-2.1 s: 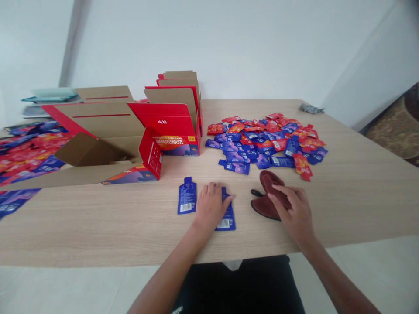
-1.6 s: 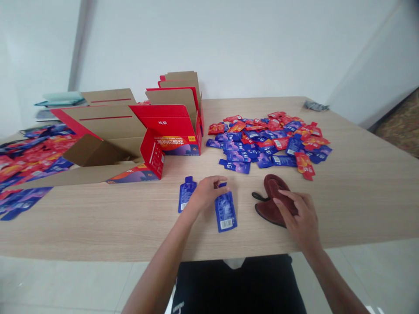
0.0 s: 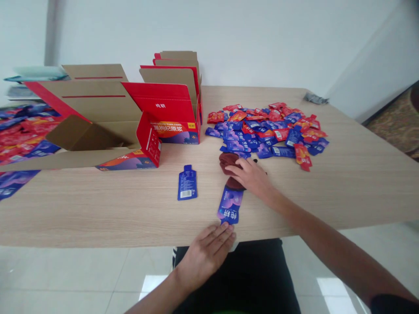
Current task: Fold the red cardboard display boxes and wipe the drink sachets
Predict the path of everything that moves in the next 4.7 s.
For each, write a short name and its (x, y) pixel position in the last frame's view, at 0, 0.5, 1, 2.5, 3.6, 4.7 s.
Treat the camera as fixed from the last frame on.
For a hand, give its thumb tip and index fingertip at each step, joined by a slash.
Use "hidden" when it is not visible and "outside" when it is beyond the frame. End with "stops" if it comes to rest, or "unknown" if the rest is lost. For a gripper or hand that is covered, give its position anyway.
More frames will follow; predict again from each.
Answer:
brown wiping cloth: (232, 170) (229, 189) (223, 204) (282, 186) stops
blue drink sachet: (230, 205) (228, 214) (219, 215) (231, 206) (172, 190) (166, 181)
left hand: (227, 247)/(237, 237) (227, 246)/(236, 238) (227, 246)/(237, 239) (239, 223)/(230, 201) (167, 189)/(167, 183) (246, 169)/(244, 163)
right hand: (233, 176)/(228, 169) (228, 196)/(223, 187) (227, 205)/(221, 194) (284, 186)/(290, 176) (286, 187)/(291, 177) (288, 186)/(291, 179)

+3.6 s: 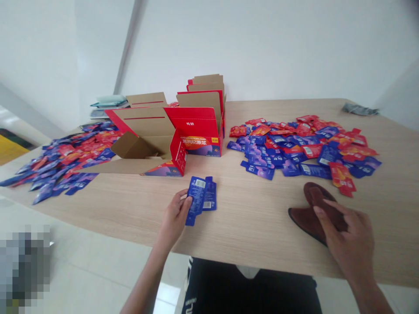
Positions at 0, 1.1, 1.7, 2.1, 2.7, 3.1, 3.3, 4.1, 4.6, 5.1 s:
brown wiping cloth: (317, 212) (317, 211) (320, 210) (321, 210) (277, 210) (259, 197) (264, 187) (254, 220) (253, 205) (275, 179)
blue drink sachet: (195, 198) (190, 189) stops
blue drink sachet: (259, 170) (263, 167) (267, 186) (266, 201) (260, 217) (261, 228) (261, 226) (252, 233) (265, 238) (263, 224)
blue drink sachet: hidden (264, 158) (276, 165) (280, 169) stops
left hand: (191, 197)/(191, 191) (268, 186)/(267, 178) (267, 207)/(269, 197) (268, 227)/(272, 213) (271, 271)/(270, 249) (266, 268)/(269, 250) (267, 271)/(268, 250) (266, 269)/(266, 253) stops
right hand: (318, 211)/(325, 200) (320, 210)/(324, 202) (326, 208)/(329, 200) (325, 207)/(329, 200) (279, 217)/(276, 204) (259, 200)/(253, 192) (262, 199)/(257, 188) (257, 226)/(250, 216) (261, 215)/(255, 203) (275, 189)/(271, 178)

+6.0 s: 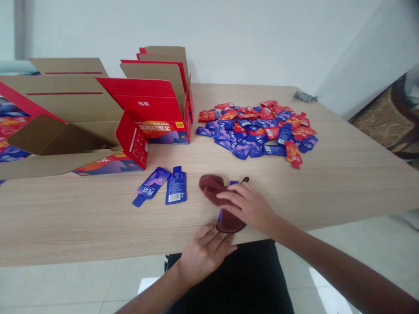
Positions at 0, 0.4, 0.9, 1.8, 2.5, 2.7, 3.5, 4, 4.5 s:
brown wiping cloth: (222, 201) (234, 170) (275, 181) (268, 184) (265, 187) (267, 184) (241, 174) (238, 169) (233, 188)
blue drink sachet: (221, 215) (230, 208) (233, 210) (238, 199) (236, 201) (236, 203) (235, 205) (234, 204) (234, 212)
left hand: (236, 248)/(235, 236) (242, 254)/(238, 232) (240, 192)/(231, 184) (243, 236)/(246, 221) (237, 247)/(243, 235) (236, 248)/(243, 235) (236, 250)/(242, 237) stops
right hand: (227, 203)/(220, 193) (237, 175)/(233, 167) (278, 182)/(279, 174) (269, 187)/(268, 177) (262, 201)/(258, 176) (262, 190)/(260, 173) (238, 186)/(235, 172) (237, 177)/(233, 168) (233, 198)/(227, 186)

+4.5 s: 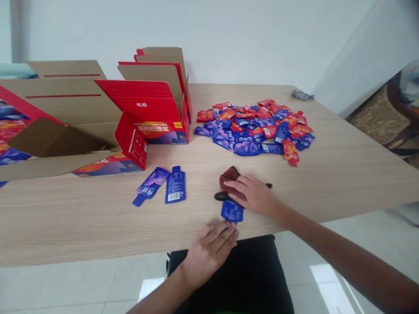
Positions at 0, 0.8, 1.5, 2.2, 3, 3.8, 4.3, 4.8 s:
brown wiping cloth: (231, 186) (247, 169) (271, 184) (271, 184) (223, 180) (250, 169) (270, 185) (273, 185)
blue drink sachet: (232, 209) (233, 205) (232, 220) (229, 208) (228, 210) (227, 206) (218, 211) (169, 179)
left hand: (234, 245)/(240, 234) (242, 250)/(240, 234) (232, 242)/(238, 224) (225, 196)/(222, 185) (231, 245)/(237, 234) (244, 238)/(240, 224) (228, 250)/(231, 226) (159, 205)/(173, 190)
right hand: (231, 196)/(225, 185) (242, 176)/(239, 165) (268, 184)/(269, 171) (268, 183)/(270, 171) (223, 189)/(218, 180) (248, 171)/(247, 157) (269, 186)/(269, 173) (271, 185)/(273, 172)

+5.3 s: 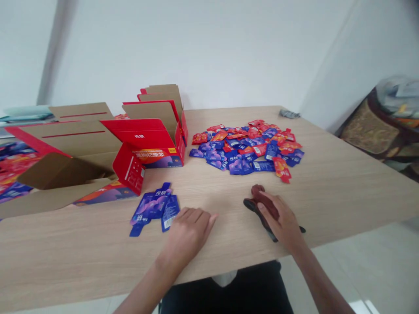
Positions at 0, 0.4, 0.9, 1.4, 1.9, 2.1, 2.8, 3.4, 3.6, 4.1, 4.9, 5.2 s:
brown wiping cloth: (264, 208) (269, 204) (278, 202) (258, 210) (229, 190) (226, 211) (226, 232) (224, 232) (229, 205) (226, 227) (226, 219) (242, 187)
blue drink sachet: (241, 167) (240, 165) (232, 197) (232, 229) (232, 230) (232, 240) (233, 212) (233, 211) (233, 236) (237, 246) (233, 244) (232, 229)
left hand: (211, 216)/(207, 220) (248, 183)/(244, 168) (248, 232)/(240, 209) (253, 295)/(242, 255) (233, 278)/(241, 260) (234, 277)/(241, 259) (234, 276)/(240, 259) (234, 277)/(241, 259) (234, 277)/(241, 259) (234, 277)/(241, 259) (234, 274)/(241, 258) (247, 271)/(242, 251)
right hand: (261, 206)/(261, 193) (268, 202)/(267, 191) (276, 198)/(276, 188) (252, 214)/(249, 199) (229, 199)/(225, 189) (228, 219)/(222, 205) (230, 241)/(221, 229) (229, 240)/(220, 226) (231, 214)/(224, 203) (232, 238)/(222, 225) (229, 231)/(221, 216) (243, 190)/(242, 177)

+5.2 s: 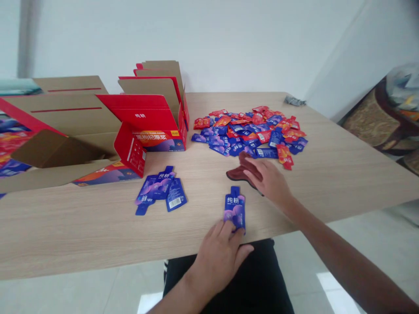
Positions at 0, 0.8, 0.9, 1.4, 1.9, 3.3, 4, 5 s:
brown wiping cloth: (247, 171) (284, 199) (284, 198) (282, 197) (228, 205) (231, 199) (277, 190) (275, 191)
blue drink sachet: (234, 209) (232, 213) (232, 212) (236, 204) (237, 191) (235, 219) (235, 206) (157, 182)
left hand: (248, 245)/(244, 229) (237, 194)/(234, 190) (239, 191)/(237, 192) (238, 241)/(243, 230) (238, 252)/(244, 238) (237, 250)/(243, 238) (252, 260)/(242, 222) (161, 198)/(166, 188)
right hand: (247, 174)/(246, 161) (284, 199)/(288, 186) (284, 199)/(288, 186) (283, 198)/(286, 185) (233, 213)/(226, 200) (233, 210)/(226, 197) (279, 187)/(282, 175) (277, 190)/(280, 178)

